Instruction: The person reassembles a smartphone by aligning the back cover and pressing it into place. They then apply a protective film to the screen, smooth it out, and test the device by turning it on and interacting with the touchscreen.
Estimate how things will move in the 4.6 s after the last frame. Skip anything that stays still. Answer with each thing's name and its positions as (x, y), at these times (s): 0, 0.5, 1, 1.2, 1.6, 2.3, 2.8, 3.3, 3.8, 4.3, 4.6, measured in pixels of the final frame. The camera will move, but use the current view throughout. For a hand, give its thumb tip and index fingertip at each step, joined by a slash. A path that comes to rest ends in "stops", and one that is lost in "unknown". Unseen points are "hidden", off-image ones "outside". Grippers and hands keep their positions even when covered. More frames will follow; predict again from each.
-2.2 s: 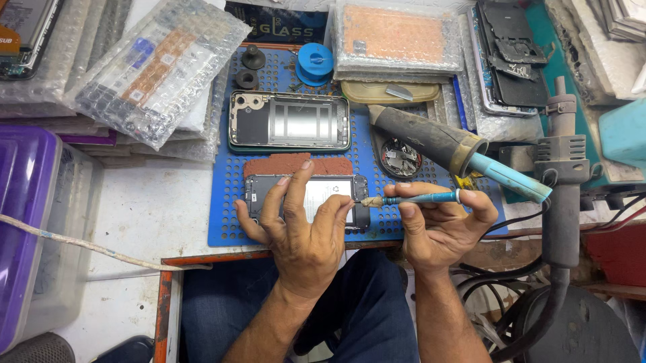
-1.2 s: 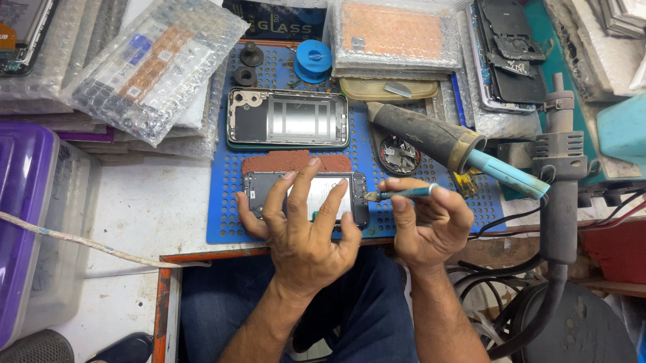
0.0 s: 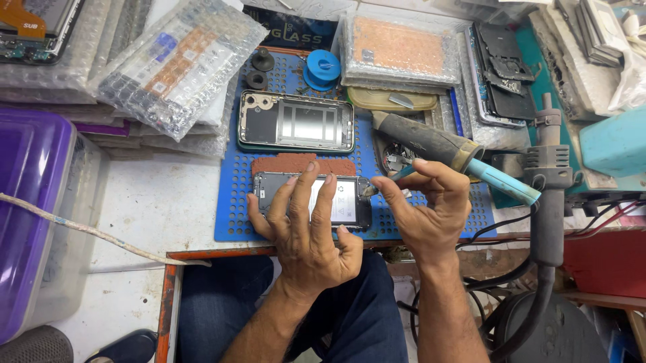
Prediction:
blue precision screwdriver: (398, 175) (385, 175) (386, 179) (410, 197) (267, 229) (144, 208) stops
yellow phone back cover: (297, 122) (297, 122) (297, 122) (297, 122) (297, 122) (297, 122) (280, 130) (285, 129) (282, 119) (278, 100) (296, 103)
left hand: (342, 226)/(328, 176) (329, 235)/(258, 238) (333, 265)/(263, 268) (335, 297)/(289, 247) unknown
right hand: (382, 182)/(423, 161) (377, 188)/(407, 162) (382, 195)/(408, 173) (401, 204)/(456, 199) (255, 250)/(269, 262) (311, 167)/(304, 152) (301, 106)/(300, 93) (313, 103)/(301, 89) (311, 96)/(314, 88) (324, 96)/(310, 76) (330, 92)/(324, 71)

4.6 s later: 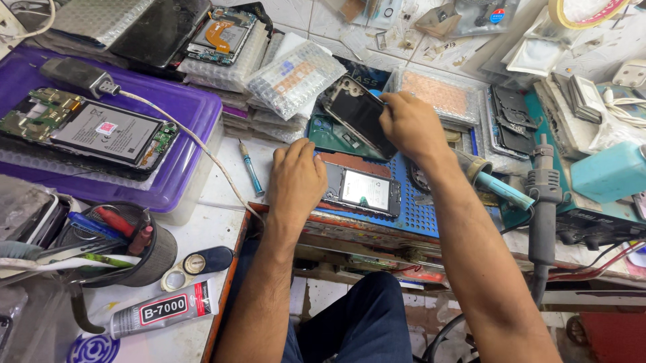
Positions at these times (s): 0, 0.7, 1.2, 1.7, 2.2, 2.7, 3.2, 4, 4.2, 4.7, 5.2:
smartphone body with screen: (357, 189) (357, 189) (357, 189) (348, 198) (354, 193) (348, 167) (373, 175) (390, 180) (392, 181) (399, 173) (387, 172)
yellow phone back cover: (360, 116) (400, 166) (359, 185) (348, 189) (356, 187) (348, 166) (380, 168) (404, 182) (405, 183) (413, 170) (405, 158)
left hand: (318, 157)/(311, 143) (369, 161)/(358, 120) (290, 187)/(294, 158) (305, 201)/(314, 182) (316, 202)/(321, 184) (338, 173)/(334, 154) (370, 181)/(367, 155) (395, 191)/(393, 173) (398, 191)/(394, 172) (394, 186)/(391, 158) (378, 174)/(375, 153)
right hand: (385, 111)/(382, 98) (424, 191)/(411, 165) (366, 214)/(357, 194) (360, 220)/(346, 201) (377, 214)/(356, 190) (371, 181)/(365, 163) (388, 187)/(398, 166) (414, 190)/(426, 173) (415, 191)/(427, 174) (420, 181)/(432, 159) (408, 179)/(416, 163)

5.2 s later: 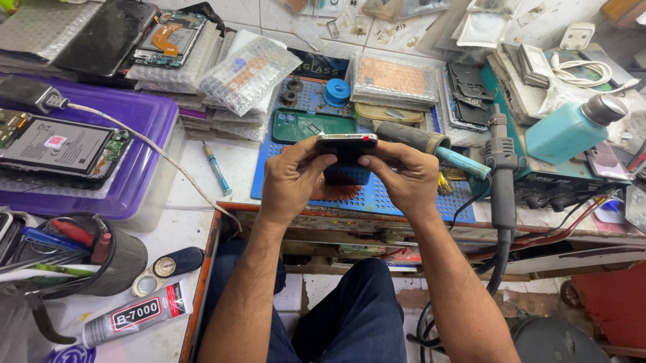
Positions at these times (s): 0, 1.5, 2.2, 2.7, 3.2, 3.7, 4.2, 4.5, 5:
smartphone body with screen: (346, 156) (333, 168) (351, 169) (354, 173) (355, 172) (354, 176) (361, 179) (365, 180) (368, 182)
yellow phone back cover: (346, 137) (334, 161) (351, 166) (354, 169) (355, 169) (355, 173) (362, 175) (365, 177) (368, 180)
left hand: (333, 158)/(328, 138) (334, 174)/(309, 133) (349, 174)/(347, 165) (352, 175)/(348, 167) (354, 176)/(353, 166) (353, 176)/(350, 170) (355, 179)/(353, 169) (368, 183)/(367, 172) (368, 183)/(365, 177)
right hand: (365, 161)/(370, 144) (347, 176)/(352, 161) (363, 177)/(367, 165) (363, 178)/(366, 167) (361, 177)/(364, 164) (359, 181)/(363, 169) (385, 190)/(388, 174) (382, 189)/(385, 176) (378, 186)/(383, 176)

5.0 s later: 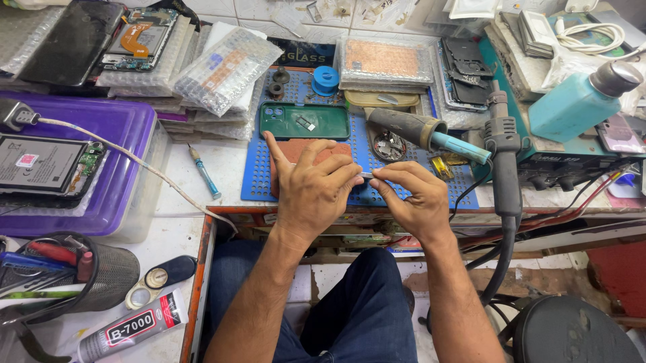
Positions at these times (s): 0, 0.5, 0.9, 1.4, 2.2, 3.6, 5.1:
smartphone body with screen: (361, 177) (356, 173) (356, 173) (356, 174) (310, 189) (351, 176) (312, 161)
yellow phone back cover: (361, 174) (357, 169) (357, 170) (355, 171) (323, 179) (348, 165) (312, 155)
left hand: (361, 178)/(358, 172) (352, 173)/(354, 168) (350, 172)/(352, 168) (353, 174)/(354, 162) (315, 192)/(294, 166) (339, 197)/(317, 154) (303, 170)/(289, 143)
right hand: (372, 181)/(377, 169) (361, 177)/(365, 164) (361, 176)/(365, 168) (360, 177)/(364, 166) (337, 219)/(353, 193) (348, 197)/(368, 159) (337, 162)/(336, 144)

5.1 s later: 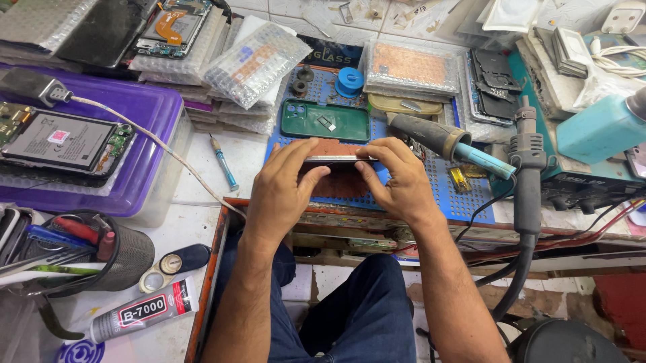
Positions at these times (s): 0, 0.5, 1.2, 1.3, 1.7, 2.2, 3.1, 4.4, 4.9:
smartphone body with screen: (335, 162) (320, 170) (311, 168) (310, 168) (307, 169) (311, 168) (327, 165) (355, 162) (360, 160)
yellow phone back cover: (335, 157) (320, 167) (310, 165) (310, 164) (307, 166) (311, 165) (327, 162) (355, 159) (361, 157)
left hand: (326, 171)/(315, 143) (313, 171)/(311, 159) (303, 172)/(294, 151) (302, 172)/(296, 154) (307, 169)/(300, 156) (308, 168)/(303, 158) (322, 165)/(321, 157) (354, 163)/(350, 153) (351, 162)/(349, 153)
right hand: (359, 166)/(359, 149) (327, 175)/(328, 161) (323, 177)/(321, 154) (322, 176)/(320, 158) (316, 172)/(317, 162) (316, 172)/(318, 161) (331, 167)/(331, 156) (361, 163)/(361, 152) (374, 163)/(378, 149)

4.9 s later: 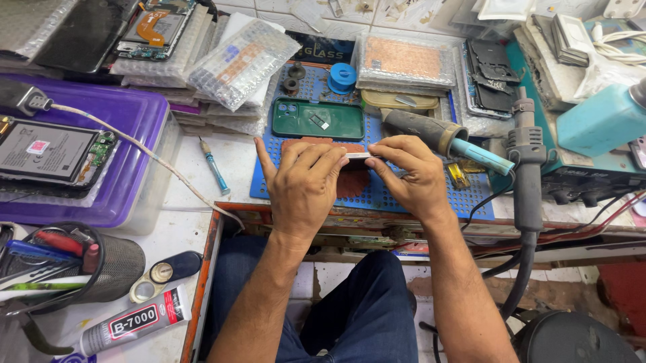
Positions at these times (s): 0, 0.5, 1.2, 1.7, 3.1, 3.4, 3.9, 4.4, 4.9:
smartphone body with screen: (353, 158) (357, 150) (355, 167) (353, 165) (368, 171) (372, 173) (342, 164) (290, 210) (293, 213)
yellow phone back cover: (354, 155) (380, 161) (355, 163) (353, 160) (370, 167) (374, 170) (362, 150) (312, 202) (317, 209)
left hand: (344, 161)/(341, 152) (317, 149)/(325, 143) (349, 168)/(352, 153) (350, 164)/(350, 156) (367, 170)/(368, 162) (368, 174)/(369, 161) (331, 176)/(300, 135) (294, 203)/(287, 187) (298, 209)/(291, 185)
right hand: (369, 162)/(372, 147) (346, 189)/(363, 150) (358, 173)/(362, 156) (357, 165)/(361, 158) (384, 180)/(394, 165) (380, 183)/(392, 164) (368, 195)/(373, 181) (339, 127)/(330, 114) (323, 125)/(308, 112)

